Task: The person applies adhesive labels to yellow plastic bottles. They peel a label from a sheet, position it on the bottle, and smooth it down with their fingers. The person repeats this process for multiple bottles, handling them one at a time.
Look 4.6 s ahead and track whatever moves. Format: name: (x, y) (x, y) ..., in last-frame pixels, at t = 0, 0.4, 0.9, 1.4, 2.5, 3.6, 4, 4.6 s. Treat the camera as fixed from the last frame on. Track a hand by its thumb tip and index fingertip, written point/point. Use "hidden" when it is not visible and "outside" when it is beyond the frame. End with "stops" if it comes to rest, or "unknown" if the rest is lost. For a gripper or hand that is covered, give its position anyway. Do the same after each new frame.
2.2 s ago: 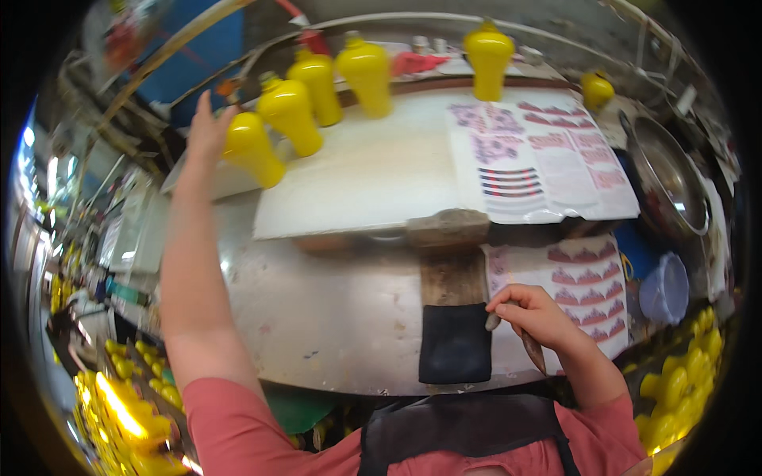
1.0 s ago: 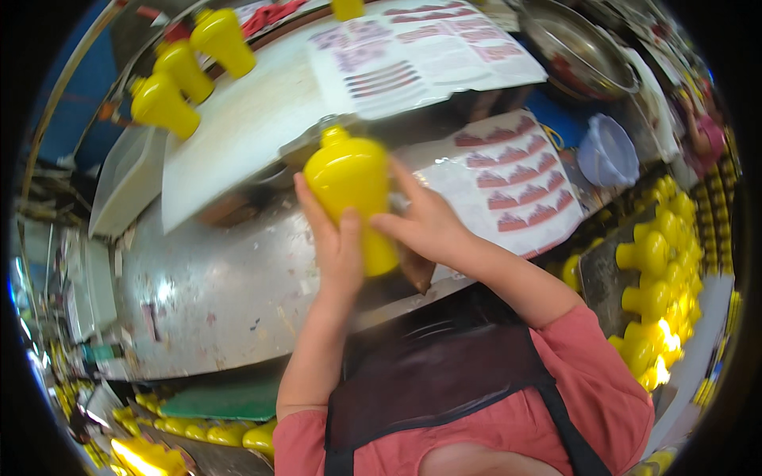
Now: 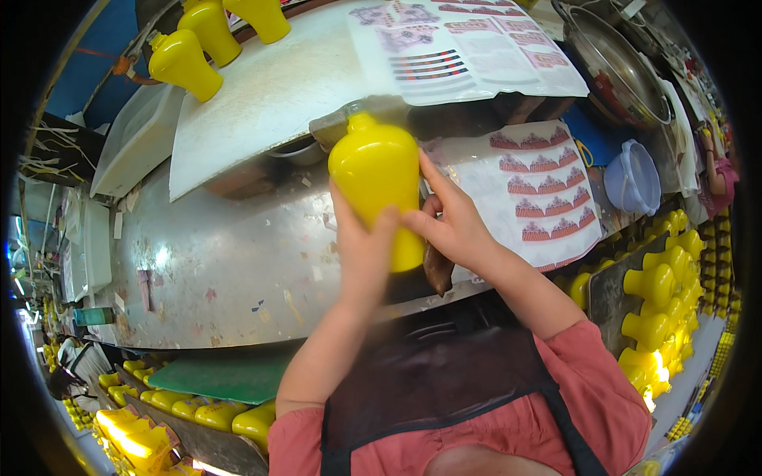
yellow vase-shaped bottle: (379, 188) (371, 186) (369, 181) (376, 179) (382, 178) (385, 202) stops
pink patterned label strip: (560, 228) (560, 228) (563, 237) (569, 242) (574, 252) (438, 294) (387, 293) (386, 260)
brown flat scraper: (438, 265) hidden hidden hidden hidden (504, 338) (509, 287) (497, 259)
left hand: (391, 206)/(342, 168) (386, 211)/(331, 172) (385, 216)/(335, 180) (395, 229)/(345, 192) (405, 239)/(351, 203) (414, 265)/(415, 254) (339, 262)/(340, 254) (351, 252)/(344, 256)
right hand: (402, 217)/(418, 152) (508, 249)/(507, 242) (545, 270)/(543, 246) (547, 274)/(549, 242) (561, 269)/(561, 259) (452, 294)/(431, 227) (444, 274)/(448, 269) (439, 235)/(448, 237)

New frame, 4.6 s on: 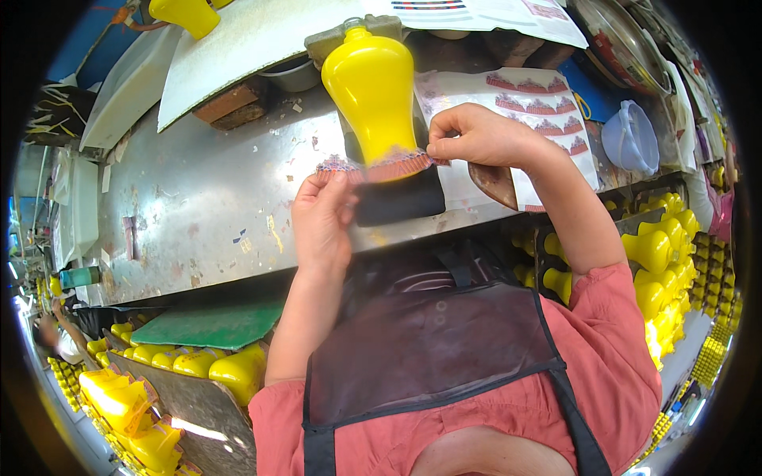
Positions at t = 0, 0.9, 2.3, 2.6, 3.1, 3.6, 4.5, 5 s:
pink patterned label strip: (376, 169) (392, 168) (394, 175) (393, 175) (391, 165) stops
brown flat scraper: (494, 183) (452, 206) (450, 211) (448, 206) (446, 213) (447, 211) (399, 135) (422, 149)
left hand: (340, 172)/(333, 178) (376, 164)/(347, 136) (377, 171)/(350, 139) (372, 168)/(347, 134) (376, 159)/(351, 129) (378, 160)/(350, 130) (355, 167)/(349, 133) (386, 202)/(370, 164)
right hand: (433, 153)/(442, 160) (415, 165)/(415, 106) (415, 168)/(417, 104) (416, 162)/(416, 101) (412, 162)/(414, 107) (411, 162)/(414, 105) (416, 153)/(398, 132) (428, 154)/(428, 124)

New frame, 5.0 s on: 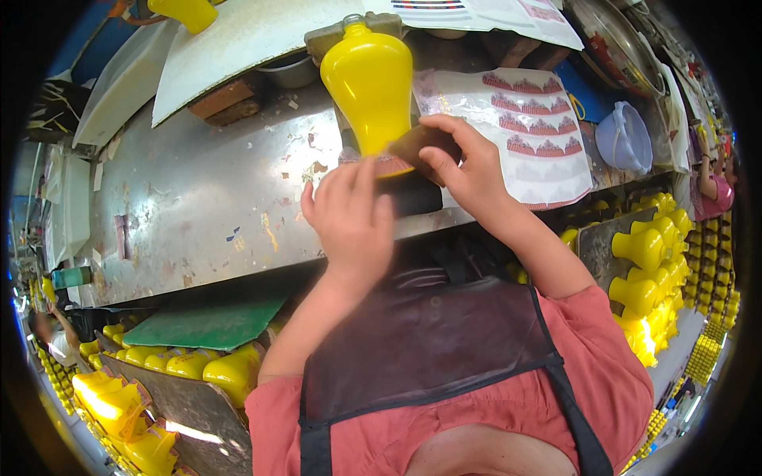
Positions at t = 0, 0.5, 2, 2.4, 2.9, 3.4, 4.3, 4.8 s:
pink patterned label strip: (386, 165) (388, 158) (385, 164) (389, 159) (389, 153) (392, 148) (386, 163) (396, 157)
brown flat scraper: (420, 146) (428, 253) hidden (441, 202) (423, 210) (424, 209) (456, 188) (461, 196)
left hand: (383, 199)/(368, 161) (393, 204)/(367, 157) (392, 208)/(369, 160) (394, 200)/(362, 152) (395, 200)/(355, 152) (389, 180)/(365, 146) (401, 167)/(357, 101) (388, 164)/(340, 111)
right hand: (426, 151)/(426, 122) (421, 201)/(417, 146) (413, 153)/(393, 127) (431, 153)/(436, 107) (387, 169)/(415, 91) (382, 164)/(415, 79) (412, 152)/(420, 104) (417, 155)/(423, 159)

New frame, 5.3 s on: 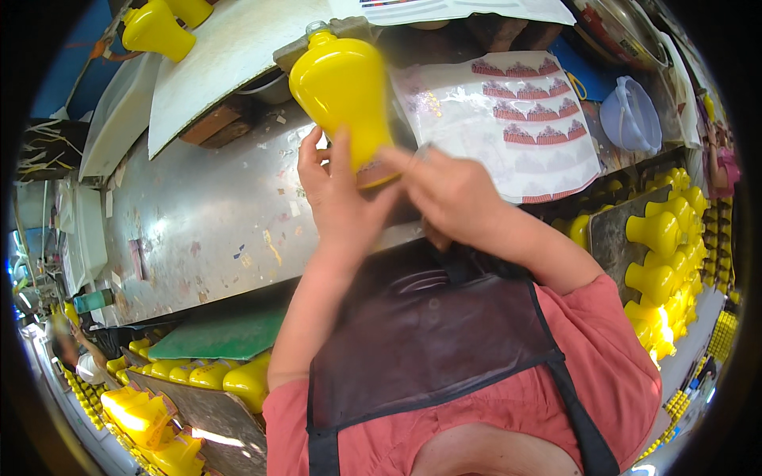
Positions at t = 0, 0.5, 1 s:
brown flat scraper: (438, 236) (440, 212) (428, 211)
left hand: (383, 178)/(338, 120) (346, 170)/(311, 126) (356, 160)/(314, 121)
right hand: (411, 185)/(392, 158) (394, 157)/(380, 126) (383, 156)/(380, 132)

